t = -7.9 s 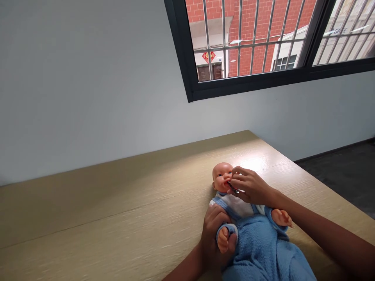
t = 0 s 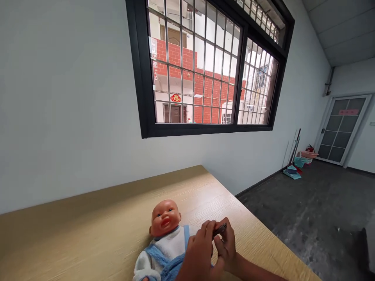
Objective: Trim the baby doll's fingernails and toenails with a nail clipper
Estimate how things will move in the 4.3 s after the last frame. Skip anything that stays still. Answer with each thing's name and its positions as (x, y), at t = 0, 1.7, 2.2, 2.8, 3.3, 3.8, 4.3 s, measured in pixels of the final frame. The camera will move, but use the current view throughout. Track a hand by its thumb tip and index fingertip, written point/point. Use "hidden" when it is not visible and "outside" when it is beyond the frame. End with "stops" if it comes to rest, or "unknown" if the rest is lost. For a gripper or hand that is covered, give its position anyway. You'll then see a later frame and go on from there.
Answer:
metal nail clipper: (220, 229) hidden (220, 250) (215, 252) (213, 255) stops

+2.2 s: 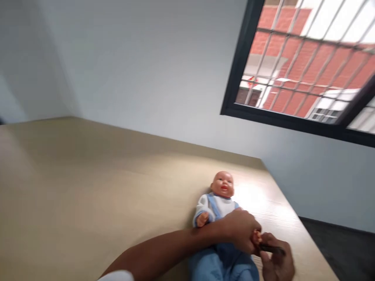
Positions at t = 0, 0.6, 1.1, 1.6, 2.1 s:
right hand: (265, 251)/(269, 241) (262, 252)/(262, 244) (260, 254)/(262, 247) stops

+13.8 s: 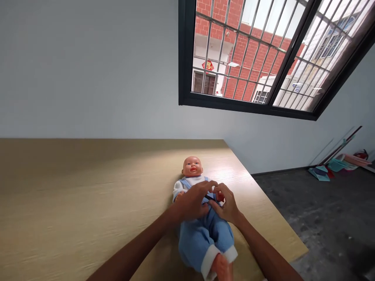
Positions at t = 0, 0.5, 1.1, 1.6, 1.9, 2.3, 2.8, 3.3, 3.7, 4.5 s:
metal nail clipper: (212, 199) (217, 191) (229, 178) (227, 180) (227, 181) (225, 184) (223, 186) (222, 188) (221, 187) (228, 181)
left hand: (203, 206)/(217, 192) (218, 194)/(223, 187) (218, 197)/(220, 196) (218, 189)/(220, 191) (219, 183)/(220, 185) (218, 187)/(219, 188) (216, 192)/(216, 192) (214, 194)/(215, 193) (214, 194)/(215, 193) (217, 185)/(217, 189)
right hand: (211, 201)/(214, 197) (220, 197)/(221, 190) (227, 179)/(234, 174) (225, 181)/(230, 177) (224, 184)/(232, 179) (221, 189)/(226, 181) (219, 191)/(221, 183) (219, 191)/(220, 183) (218, 192)/(218, 185) (224, 185)/(229, 181)

